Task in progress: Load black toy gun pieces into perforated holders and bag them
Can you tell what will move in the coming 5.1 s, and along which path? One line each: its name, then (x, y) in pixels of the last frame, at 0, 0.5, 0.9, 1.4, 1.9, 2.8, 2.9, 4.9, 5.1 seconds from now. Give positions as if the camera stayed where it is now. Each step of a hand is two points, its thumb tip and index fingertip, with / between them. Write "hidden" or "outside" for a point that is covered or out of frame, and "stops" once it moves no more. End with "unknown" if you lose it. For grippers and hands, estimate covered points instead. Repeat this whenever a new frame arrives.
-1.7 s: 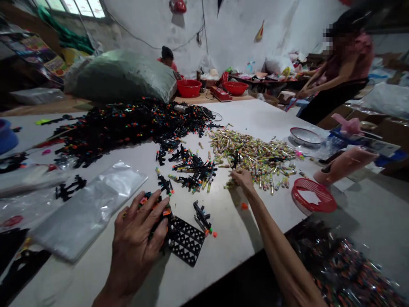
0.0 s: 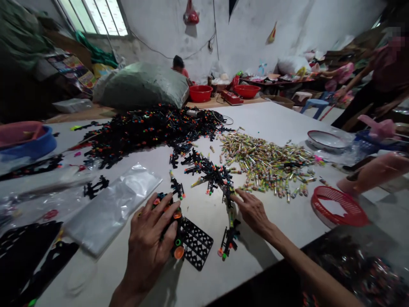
black toy gun: (228, 196) (230, 189) (203, 214) hidden hidden hidden hidden hidden hidden
black toy gun: hidden hidden hidden (213, 182) (206, 200) hidden hidden hidden hidden
black toy gun: hidden hidden hidden hidden hidden (218, 174) (226, 172) (193, 245) (193, 245)
black toy gun: hidden hidden hidden hidden hidden hidden hidden (213, 184) (222, 199)
left hand: (173, 222)/(181, 202) (172, 220)/(180, 201) (173, 221)/(181, 201) (179, 221)/(183, 198) (184, 221)/(192, 203) (183, 223)/(192, 200) stops
right hand: (239, 202)/(231, 199) (225, 208)/(225, 209) (188, 229)/(190, 228) (211, 197)/(213, 193) (194, 215)/(196, 209) (230, 177)/(230, 175) (237, 178)/(236, 176) (218, 182)/(216, 183) (219, 218)/(215, 217)

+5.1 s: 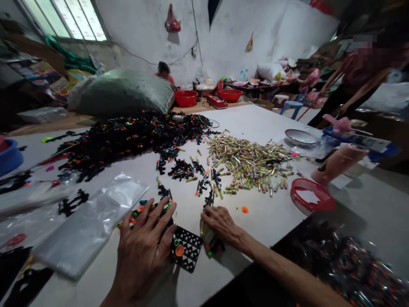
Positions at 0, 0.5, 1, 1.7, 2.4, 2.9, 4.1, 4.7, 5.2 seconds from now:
black toy gun: (209, 200) (204, 202) (188, 207) hidden hidden hidden hidden hidden hidden
black toy gun: (216, 179) (216, 179) (216, 179) (216, 179) (217, 181) (190, 205) hidden hidden hidden
black toy gun: (202, 185) (202, 185) (202, 185) (202, 185) (202, 185) (202, 185) hidden (173, 229) (161, 266)
black toy gun: (164, 191) (164, 191) (164, 191) (164, 191) (164, 191) (164, 191) (164, 191) (164, 191) (172, 183)
left hand: (170, 229)/(176, 205) (175, 241)/(184, 217) (171, 245)/(182, 218) (173, 240)/(182, 214) (172, 242)/(182, 216) (172, 244)/(182, 215) (171, 231)/(178, 210) (178, 234)/(178, 210) (170, 236)/(178, 211)
right hand: (207, 220)/(203, 219) (210, 220)/(211, 218) (190, 238)/(193, 234) (203, 207)/(201, 198) (205, 203)/(205, 198) (179, 228)/(180, 227) unknown

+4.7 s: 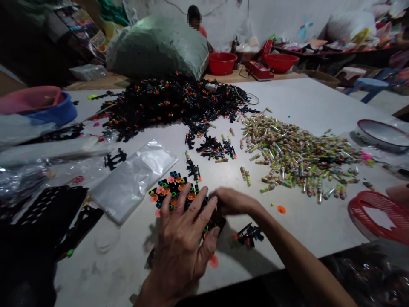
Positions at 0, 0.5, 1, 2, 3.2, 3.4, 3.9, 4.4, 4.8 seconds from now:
black toy gun: (249, 234) (249, 234) (249, 234) (249, 234) (231, 221) (234, 228) (243, 242) (240, 236) (230, 226)
black toy gun: (214, 220) (190, 257) stops
black toy gun: (192, 169) (203, 161) (222, 204) hidden hidden hidden hidden hidden hidden
black toy gun: hidden hidden hidden (224, 185) (230, 193) (230, 193) (230, 193) (230, 193) (224, 188)
small yellow-green metallic cylinder: hidden hidden hidden hidden (253, 178) (272, 244) (298, 296) (276, 267) (275, 236)
small yellow-green metallic cylinder: hidden hidden hidden hidden hidden (259, 185) (259, 185) (259, 185) (248, 176)
left hand: (217, 224)/(218, 198) (208, 224)/(218, 199) (204, 224)/(217, 200) (206, 219)/(215, 199) (226, 228)/(233, 216) (233, 232)/(241, 228) (249, 251)/(249, 255) (249, 246)/(249, 248) (239, 192)/(238, 185)
right hand: (210, 204)/(209, 205) (216, 166)/(213, 167) (209, 220)/(210, 216) (242, 189)/(231, 177) (247, 186)/(241, 182) (249, 221)/(250, 218) (269, 256)/(260, 248) (259, 241)/(254, 239) (251, 177)/(248, 175)

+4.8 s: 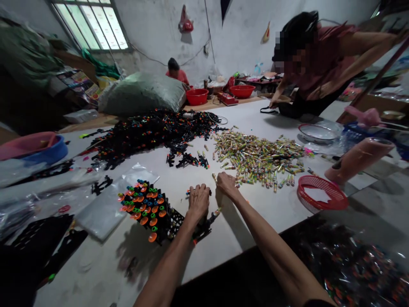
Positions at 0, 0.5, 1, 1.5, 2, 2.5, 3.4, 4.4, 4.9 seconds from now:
black toy gun: (197, 193) (216, 215) (218, 229) (216, 234) hidden hidden hidden hidden hidden
black toy gun: hidden hidden hidden hidden (201, 161) (222, 175) stops
black toy gun: hidden hidden hidden hidden hidden (182, 163) (212, 198) (203, 221) (200, 223)
small yellow-green metallic cylinder: (215, 179) (223, 211) (224, 230) (221, 231) hidden hidden hidden hidden hidden
left hand: (211, 194)/(210, 189) (220, 218)/(220, 219) (219, 231)/(219, 235) (217, 233)/(216, 238) (211, 227)/(212, 213) (208, 218)/(211, 209) (211, 197)/(209, 192) (216, 225)/(216, 220) (215, 228)/(213, 222)
right hand: (220, 180)/(219, 179) (226, 214)/(222, 215) (225, 230)/(222, 231) (221, 234)/(219, 240) (208, 170)/(208, 170) (189, 161)/(189, 160) (229, 199)/(226, 201) (226, 223)/(221, 217) (225, 223)/(217, 223)

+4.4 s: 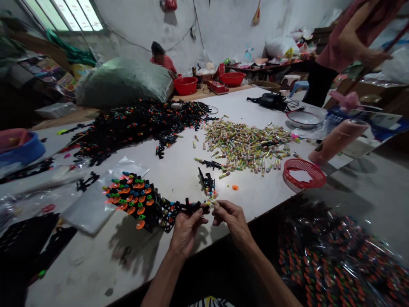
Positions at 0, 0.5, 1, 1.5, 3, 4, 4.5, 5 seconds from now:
black toy gun: (190, 207) (188, 209) (186, 205) (186, 186) stops
black toy gun: (206, 182) (206, 182) (206, 182) (204, 179) (214, 181) (219, 203) (193, 210) (186, 208)
left hand: (204, 210)/(204, 206) (203, 213)/(202, 208) (203, 211)/(200, 206) (186, 200)/(178, 194) (220, 182)/(223, 182) (222, 206)/(217, 213) (212, 230)/(220, 226) (218, 208)/(220, 208)
right hand: (214, 207)/(209, 202) (212, 207)/(205, 208) (208, 211)/(202, 213) (205, 189)/(205, 193) (228, 176)/(226, 173) (231, 205)/(225, 203) (228, 198)/(223, 193) (226, 169)/(224, 169)

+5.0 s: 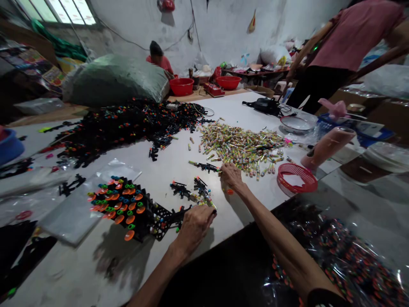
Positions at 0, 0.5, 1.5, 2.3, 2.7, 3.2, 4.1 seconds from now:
black toy gun: (179, 215) (179, 215) (179, 215) (169, 223) (165, 198) (157, 186) hidden
black toy gun: hidden hidden hidden hidden hidden (174, 188) (184, 174)
small yellow-green metallic cylinder: (222, 171) (215, 217) (218, 252) hidden hidden hidden hidden
left hand: (214, 215)/(216, 214) (210, 225)/(213, 225) (216, 258)/(208, 264) (144, 221)/(151, 200) (140, 213)/(153, 196) (138, 213)/(151, 197) (153, 205)/(160, 185)
right hand: (222, 173)/(220, 173) (218, 221)/(212, 219) (225, 255)/(221, 260) (194, 222)/(190, 221) (181, 220)/(183, 218) (158, 205)/(159, 206) (206, 198)/(203, 198)

